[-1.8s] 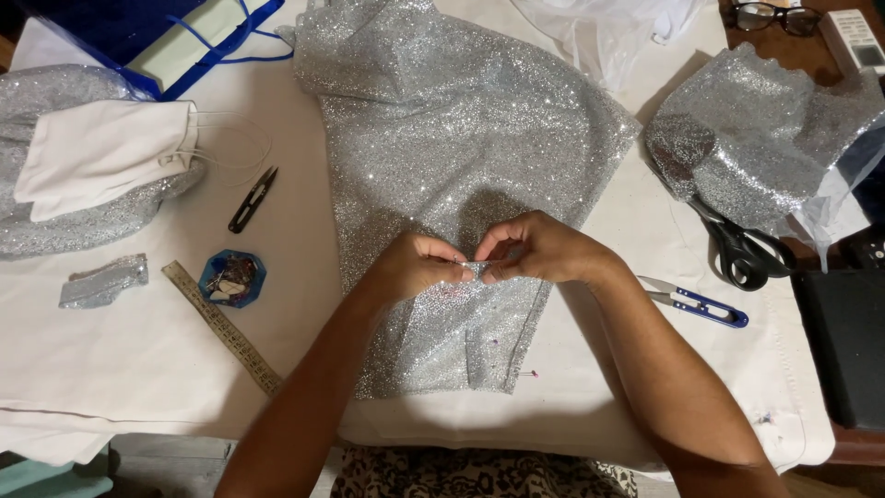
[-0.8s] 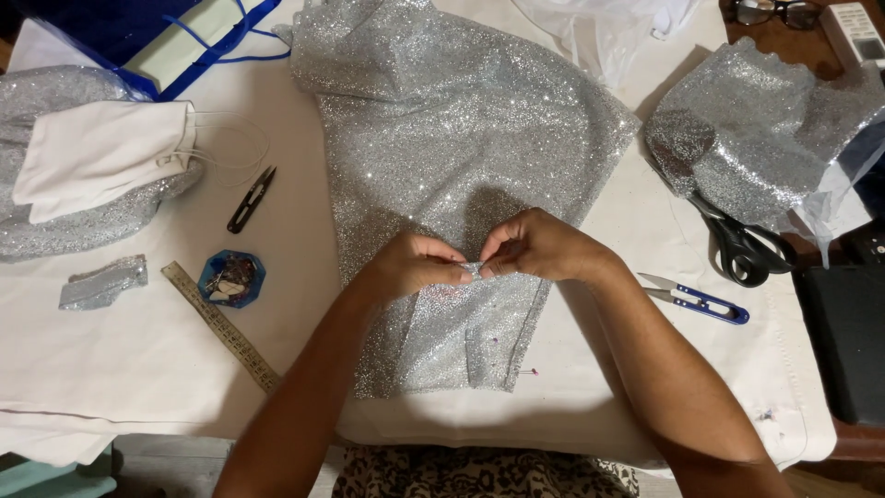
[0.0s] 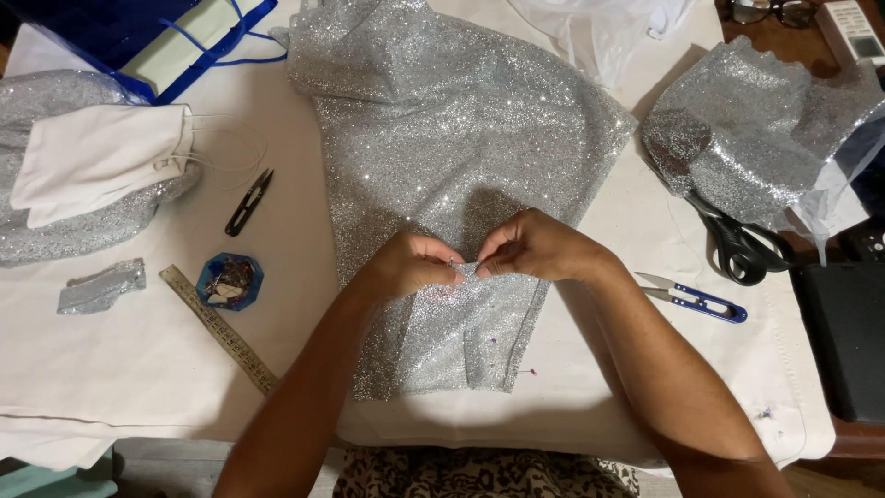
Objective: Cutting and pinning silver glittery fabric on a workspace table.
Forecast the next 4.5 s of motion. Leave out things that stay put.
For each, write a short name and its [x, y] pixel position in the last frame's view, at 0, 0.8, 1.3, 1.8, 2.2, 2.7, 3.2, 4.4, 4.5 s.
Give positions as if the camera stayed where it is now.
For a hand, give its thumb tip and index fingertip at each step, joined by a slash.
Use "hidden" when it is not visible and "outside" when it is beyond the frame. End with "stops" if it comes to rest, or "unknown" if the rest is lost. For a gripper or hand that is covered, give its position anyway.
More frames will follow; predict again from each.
large silver glittery fabric piece: [451, 188] [448, 187] [448, 176] [431, 173] [422, 160] [431, 158] [436, 160] [435, 178] [434, 178]
straight sewing pin: hidden hidden hidden hidden hidden hidden [229, 245] [460, 255] [458, 255]
left hand: [460, 278]/[461, 261] [482, 277]/[473, 272] [476, 290]/[470, 269] [463, 292]/[464, 270] [442, 272]/[440, 265] [414, 268]/[416, 259] [406, 265]/[411, 252] [461, 275]/[464, 270] [461, 275]/[464, 271]
right hand: [478, 276]/[476, 270] [482, 278]/[477, 268] [496, 273]/[482, 268] [437, 247]/[417, 234] [225, 266]/[223, 265] [214, 267]/[211, 268] [218, 240]/[215, 238] [469, 251]/[460, 240] [468, 253]/[459, 243]

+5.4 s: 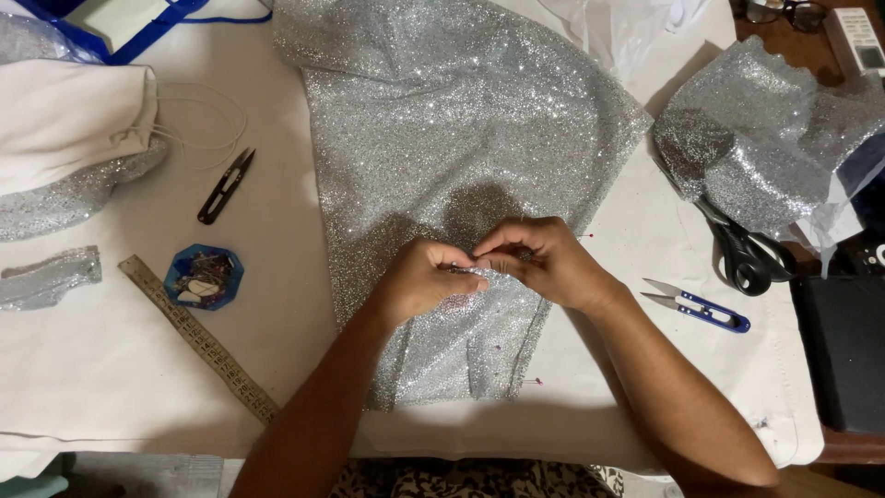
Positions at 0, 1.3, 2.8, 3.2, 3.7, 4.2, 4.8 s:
large silver glittery fabric piece: [454, 177] [453, 176] [453, 179] [456, 175] [467, 179] [475, 181] [477, 182]
left hand: [480, 282]/[480, 277] [477, 280]/[476, 274] [489, 288]/[478, 282] [488, 295]/[476, 288] [481, 292]/[476, 280] [484, 287]/[479, 268] [511, 273]/[493, 275]
right hand: [482, 261]/[474, 254] [483, 264]/[480, 259] [481, 258]/[474, 257] [479, 257]/[474, 255] [529, 246]/[517, 240] [549, 263]/[524, 253] [540, 263]/[525, 253]

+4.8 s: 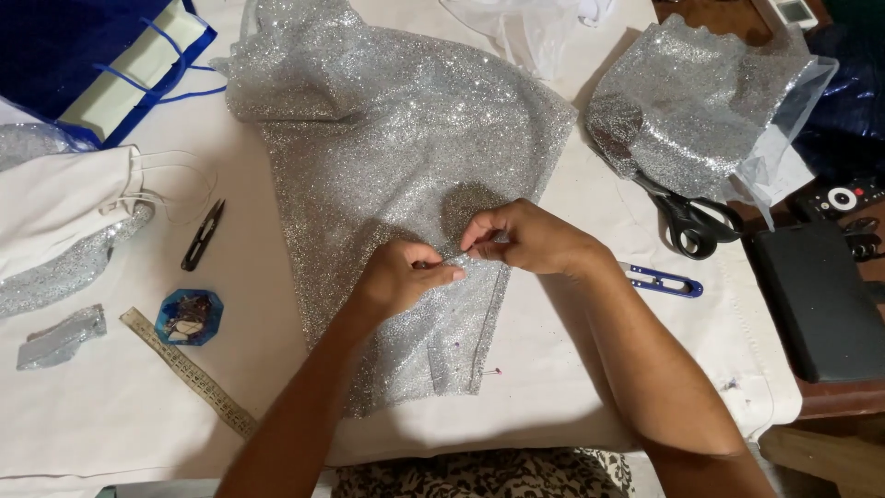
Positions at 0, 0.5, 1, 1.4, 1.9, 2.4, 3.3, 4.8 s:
left hand: [451, 271]/[440, 276] [451, 274]/[443, 271] [449, 276]/[440, 265] [443, 280]/[431, 268] [446, 283]/[435, 260] [447, 278]/[440, 260] [428, 294]/[423, 287] [395, 304]/[414, 278]
right hand: [472, 257]/[459, 250] [481, 206]/[465, 197] [459, 262]/[459, 254] [476, 253]/[466, 244] [487, 237]/[467, 234] [475, 263]/[454, 245] [457, 260]/[448, 259] [454, 267]/[443, 258]

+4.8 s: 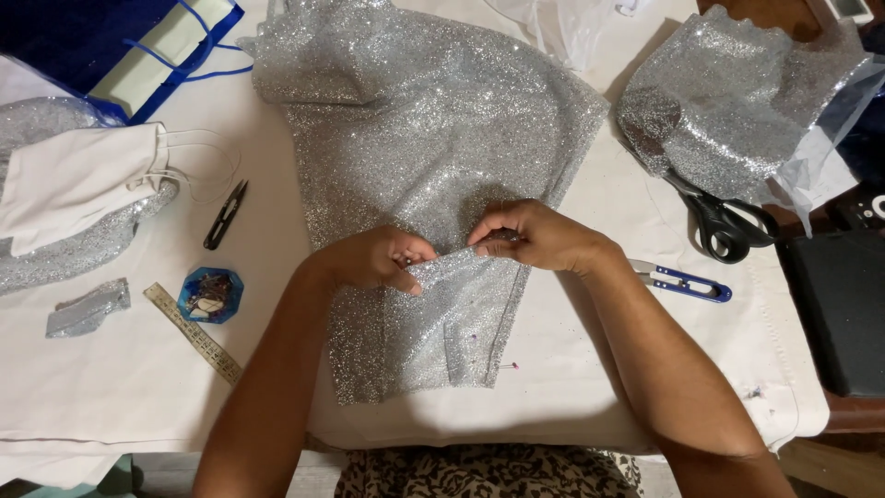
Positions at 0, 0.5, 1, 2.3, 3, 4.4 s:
straight sewing pin: hidden hidden hidden [475, 242] [484, 223] [472, 241]
left hand: [416, 292]/[436, 267] [411, 293]/[432, 269] [401, 295]/[411, 274] [482, 264]/[477, 263] [482, 265]/[471, 261] [479, 265]/[472, 255]
right hand: [479, 258]/[467, 248] [477, 256]/[469, 251] [481, 256]/[473, 254] [482, 244]/[471, 241] [485, 236]/[470, 221] [472, 235]/[466, 229]

